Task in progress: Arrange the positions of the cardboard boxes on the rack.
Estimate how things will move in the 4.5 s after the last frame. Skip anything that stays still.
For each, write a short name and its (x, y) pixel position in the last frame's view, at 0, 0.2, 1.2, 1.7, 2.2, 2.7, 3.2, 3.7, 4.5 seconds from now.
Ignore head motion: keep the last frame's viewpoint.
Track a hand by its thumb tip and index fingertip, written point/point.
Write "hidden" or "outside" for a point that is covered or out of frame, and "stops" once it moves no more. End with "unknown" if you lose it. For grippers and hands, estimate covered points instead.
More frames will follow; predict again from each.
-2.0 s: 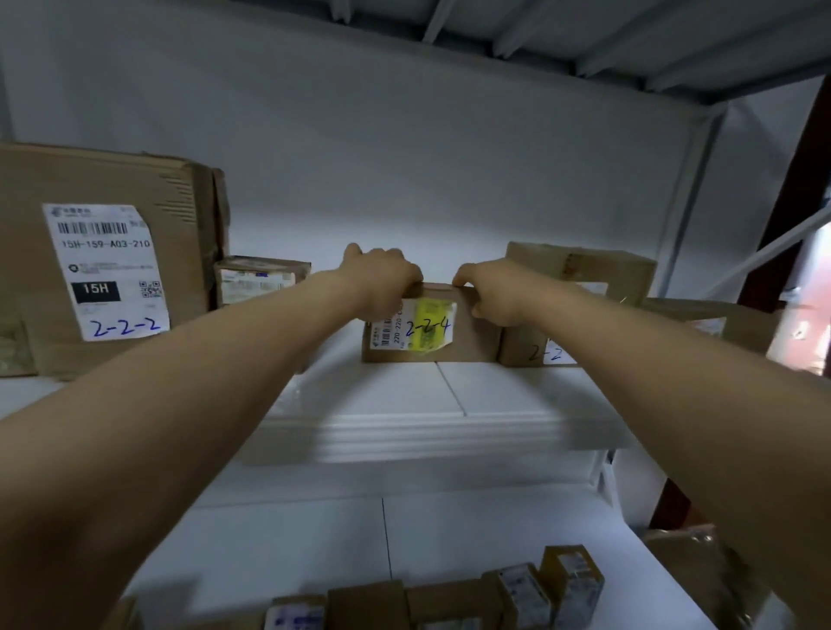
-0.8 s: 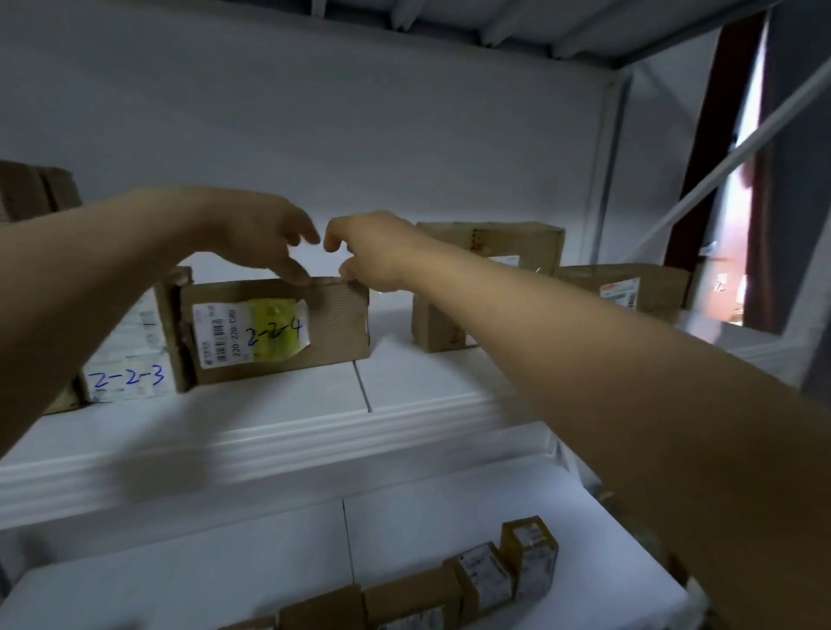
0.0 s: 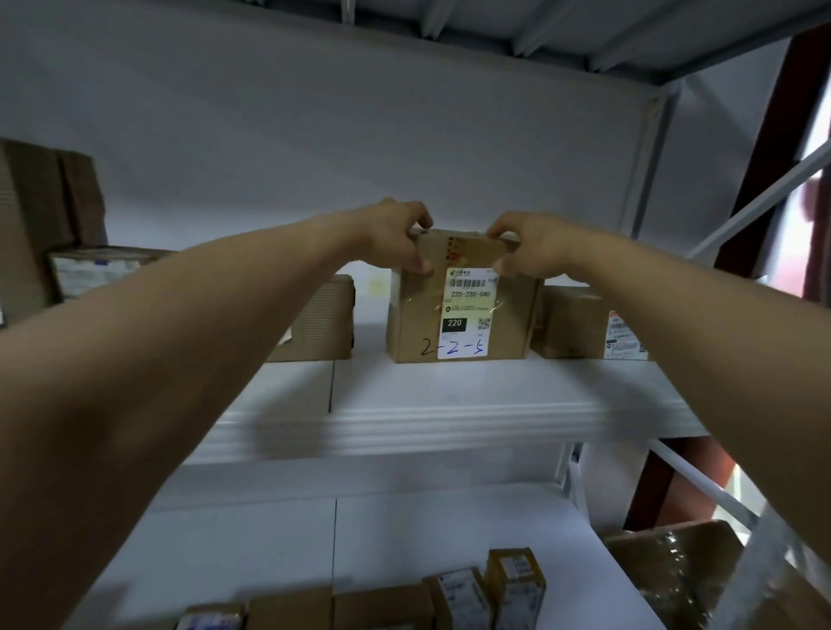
tall cardboard box marked 2-2-5: (462, 297) (440, 297) (436, 286) stops
low cardboard box with red-white label: (597, 325) (597, 325) (597, 325) (633, 326) (602, 328) (592, 326) (592, 325) hidden hidden
left hand: (430, 267)/(427, 224) (395, 268)/(397, 219) (541, 272)/(554, 229) (568, 305)/(574, 295) (545, 313)/(563, 285) (530, 305)/(534, 285) (519, 158)/(519, 167) outside outside
right hand: (493, 269)/(489, 230) (454, 271)/(453, 231) (614, 260)/(587, 242) (623, 315)/(611, 286) (579, 316)/(562, 285) (562, 313)/(546, 289) (521, 174)/(523, 195) outside outside

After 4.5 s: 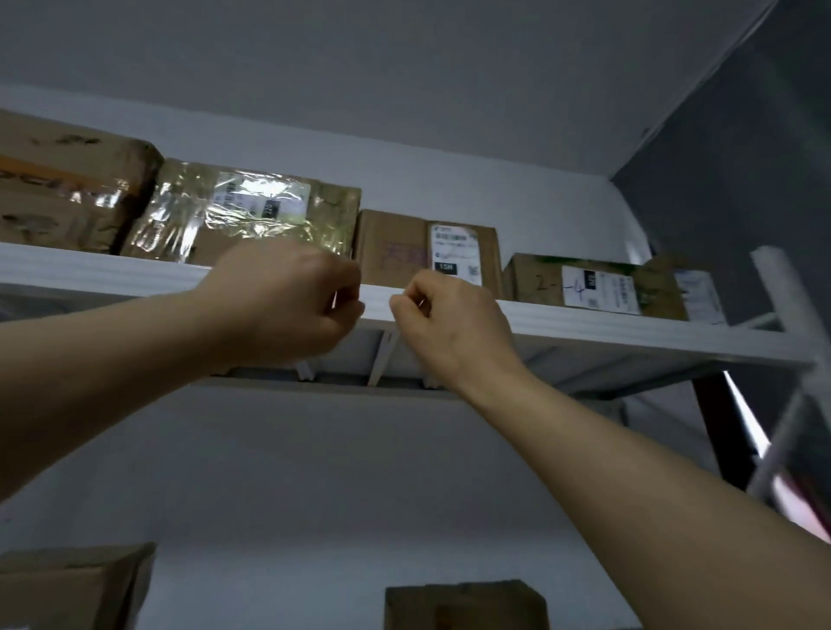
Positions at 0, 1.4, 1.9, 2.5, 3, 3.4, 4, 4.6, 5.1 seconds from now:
green-printed cardboard box marked 2-1-4: (591, 287) (591, 287) (607, 289) (593, 285) (582, 287) (601, 293) (617, 293) stops
left hand: (363, 297)/(341, 306) (555, 316)/(533, 289) (592, 278)/(599, 242) (555, 252)/(567, 252) (521, 236)/(542, 245) (538, 247)/(558, 233) (603, 261)/(570, 247) (665, 279)/(644, 258) (659, 278)/(642, 257)
right hand: (396, 288)/(405, 315) (684, 313)/(677, 307) (683, 302)/(673, 300) (634, 281)/(622, 269) (611, 273)/(596, 265) (624, 278)/(610, 278) (699, 295)/(682, 292) (686, 312)/(724, 285) (695, 297)/(718, 288)

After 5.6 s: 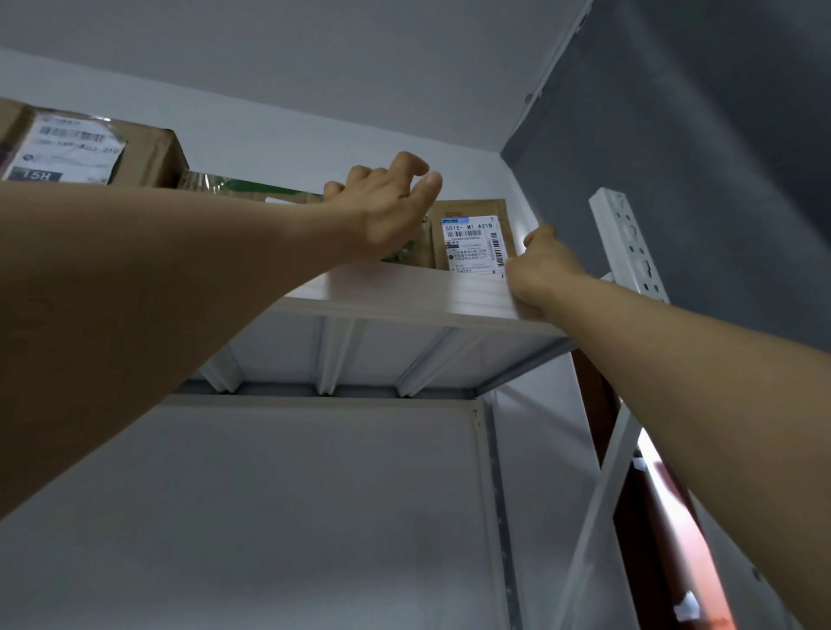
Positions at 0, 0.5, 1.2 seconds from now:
left hand: (425, 177)/(417, 174) (469, 169)/(436, 184) (452, 150)/(425, 175)
right hand: (516, 261)/(536, 237) (529, 263)/(528, 252) (514, 248)/(519, 263)

